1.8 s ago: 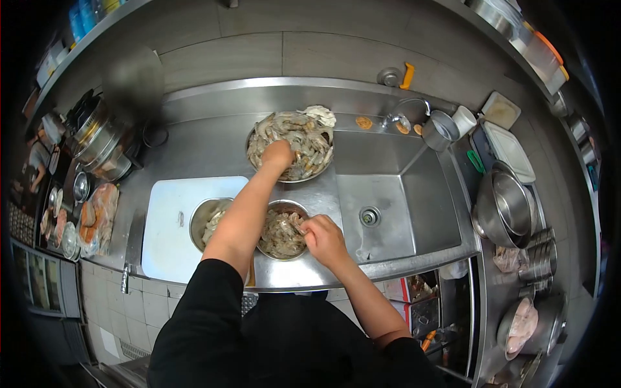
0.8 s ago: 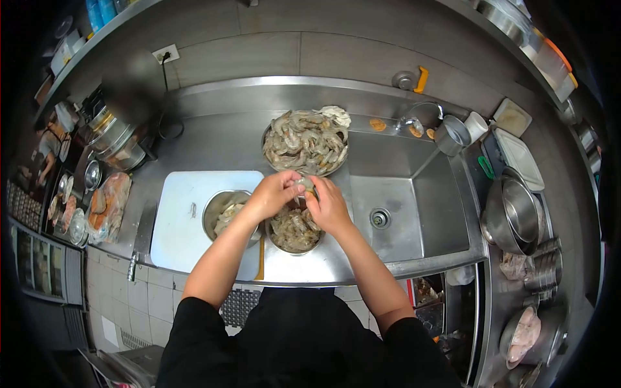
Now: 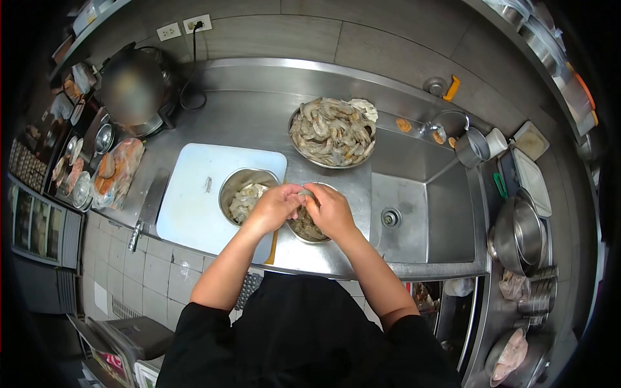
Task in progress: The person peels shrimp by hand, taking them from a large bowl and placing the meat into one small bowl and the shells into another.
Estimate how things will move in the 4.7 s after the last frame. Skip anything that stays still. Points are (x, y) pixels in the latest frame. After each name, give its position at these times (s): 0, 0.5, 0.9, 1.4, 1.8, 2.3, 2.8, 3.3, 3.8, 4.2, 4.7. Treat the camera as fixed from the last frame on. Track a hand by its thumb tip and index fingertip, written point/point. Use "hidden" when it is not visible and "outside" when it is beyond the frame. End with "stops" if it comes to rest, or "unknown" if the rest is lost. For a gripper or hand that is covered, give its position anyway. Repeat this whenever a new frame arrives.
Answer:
raw grey shrimp: hidden hidden hidden hidden hidden hidden hidden hidden hidden (325, 158) (307, 189)
left hand: (303, 198)/(306, 195) (298, 198)/(303, 196) (305, 200)/(304, 190) (289, 198)/(295, 189) (302, 199)/(305, 191) (305, 202)/(307, 191) (307, 193)/(308, 185) (301, 196)/(299, 190) (245, 198)/(248, 177) (297, 180)/(294, 167) (303, 191)/(302, 183)
right hand: (310, 198)/(308, 186) (315, 197)/(308, 188) (310, 198)/(306, 191) (319, 203)/(320, 199) (316, 200)/(313, 204) (329, 206)/(329, 203) (322, 206)/(318, 200) (306, 205)/(306, 201) (347, 142)/(352, 139) (324, 164)/(329, 167) (313, 197)/(313, 177)

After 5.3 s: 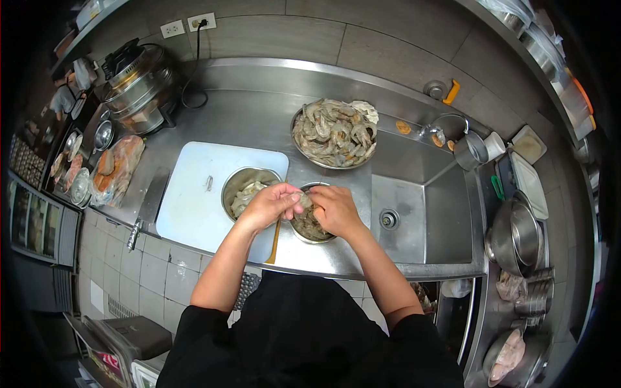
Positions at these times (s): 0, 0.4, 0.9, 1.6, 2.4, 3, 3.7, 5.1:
raw grey shrimp: (304, 201) (303, 196) (305, 199) (298, 194) (279, 196) hidden hidden hidden
raw grey shrimp: hidden hidden hidden hidden hidden hidden (318, 168) (308, 197)
left hand: (298, 196)/(300, 197) (302, 202)/(305, 198) (299, 198)/(304, 196) (290, 199)/(299, 187) (276, 194)/(281, 192) (341, 131)/(336, 126) (323, 167)/(311, 182) (305, 200)/(308, 193)
right hand: (317, 209)/(310, 201) (306, 202)/(306, 190) (316, 202)/(306, 190) (329, 195)/(323, 190) (320, 203)/(318, 207) (330, 225)/(329, 219) (319, 193)/(321, 178) (318, 198)/(311, 185)

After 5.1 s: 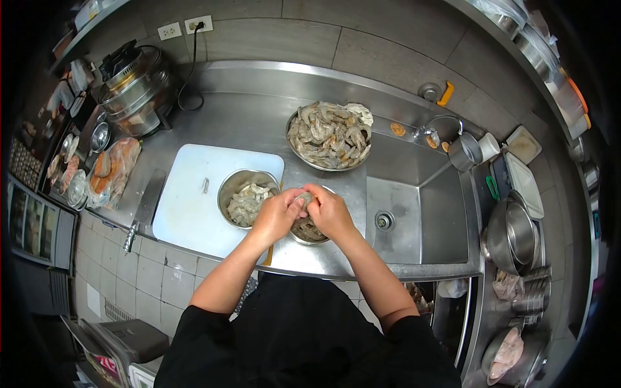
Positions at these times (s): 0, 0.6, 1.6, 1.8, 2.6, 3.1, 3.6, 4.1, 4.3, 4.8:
raw grey shrimp: (304, 199) (301, 200) (289, 197) (286, 198) hidden hidden hidden hidden hidden hidden
left hand: (301, 201)/(304, 194) (303, 203)/(304, 194) (293, 195)/(295, 189) (289, 199)/(292, 191) (293, 153)/(285, 146) (315, 140)/(321, 135) (312, 195)/(308, 182) (303, 194)/(305, 197) (306, 200)/(308, 198) (307, 203)/(308, 199)
right hand: (313, 200)/(307, 187) (312, 200)/(308, 197) (307, 202)/(306, 206) (309, 203)/(308, 206) (311, 212)/(313, 212) (344, 218)/(343, 212) (313, 198)/(313, 185) (319, 210)/(314, 199) (315, 205)/(313, 191) (317, 202)/(311, 189)

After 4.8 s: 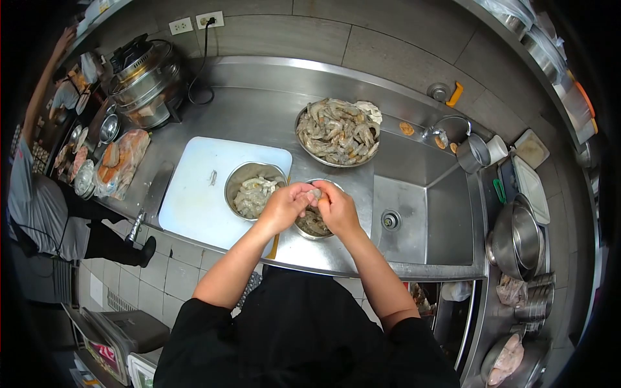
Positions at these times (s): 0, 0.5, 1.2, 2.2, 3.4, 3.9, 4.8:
raw grey shrimp: (314, 195) (312, 191) (313, 191) (322, 198) (304, 186) hidden hidden
left hand: (313, 196)/(314, 193) (317, 192)/(313, 183) (303, 194)/(309, 184) (315, 204)/(318, 191) (296, 191)/(298, 184) (247, 190)/(249, 172) (326, 156)/(320, 153)
right hand: (324, 196)/(318, 183) (328, 196)/(324, 186) (334, 193)/(333, 188) (350, 194)/(348, 195) (328, 204)/(321, 191) (322, 150)/(324, 145) (354, 179)/(352, 172)

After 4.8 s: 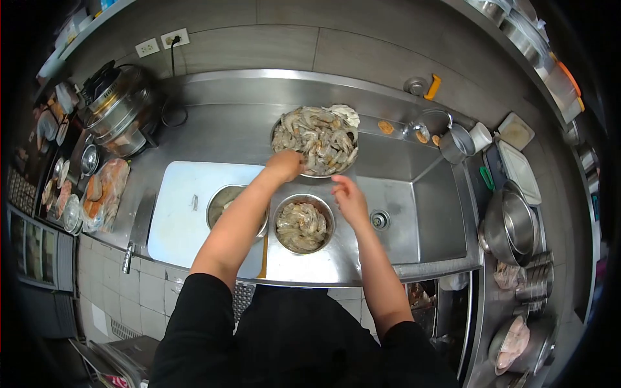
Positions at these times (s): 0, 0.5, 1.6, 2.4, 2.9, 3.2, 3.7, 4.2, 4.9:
raw grey shrimp: hidden (296, 147) (299, 183) (290, 212) (293, 219) (292, 216) (293, 220) (296, 219) (290, 213)
left hand: (304, 169)/(298, 166) (296, 146)/(293, 144) (285, 172)/(285, 169) (282, 202)/(282, 209) (282, 211)/(287, 216) (291, 219)/(297, 216) (290, 221)/(295, 217) (288, 217)/(295, 214) (280, 216)/(288, 205)
right hand: (335, 190)/(332, 183) (321, 178)/(320, 167) (304, 196)/(297, 192) (304, 222)/(298, 208) (305, 225)/(298, 217) (296, 222)/(295, 207) (302, 223)/(294, 209) (305, 219)/(296, 209) (306, 214)/(303, 216)

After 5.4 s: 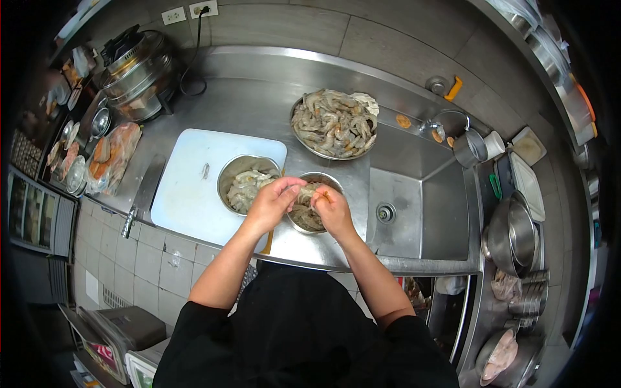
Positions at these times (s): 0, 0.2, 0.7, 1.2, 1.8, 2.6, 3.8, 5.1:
raw grey shrimp: (299, 190) (269, 181) hidden hidden hidden hidden hidden hidden
raw grey shrimp: hidden hidden hidden (316, 131) (307, 181) (303, 192) (298, 186) hidden
left hand: (298, 188)/(305, 184) (265, 187)/(264, 177) (306, 133)/(305, 132) (312, 131)/(309, 125) (309, 186)/(307, 181) (300, 195)/(305, 189) (289, 189)/(300, 178) (259, 185)/(253, 177)
right hand: (315, 196)/(313, 203) (315, 200)/(314, 205) (335, 213)/(331, 211) (350, 204)/(346, 199) (315, 191)/(315, 185) (309, 197)/(309, 183) (317, 192)/(314, 191) (313, 205)/(316, 209)

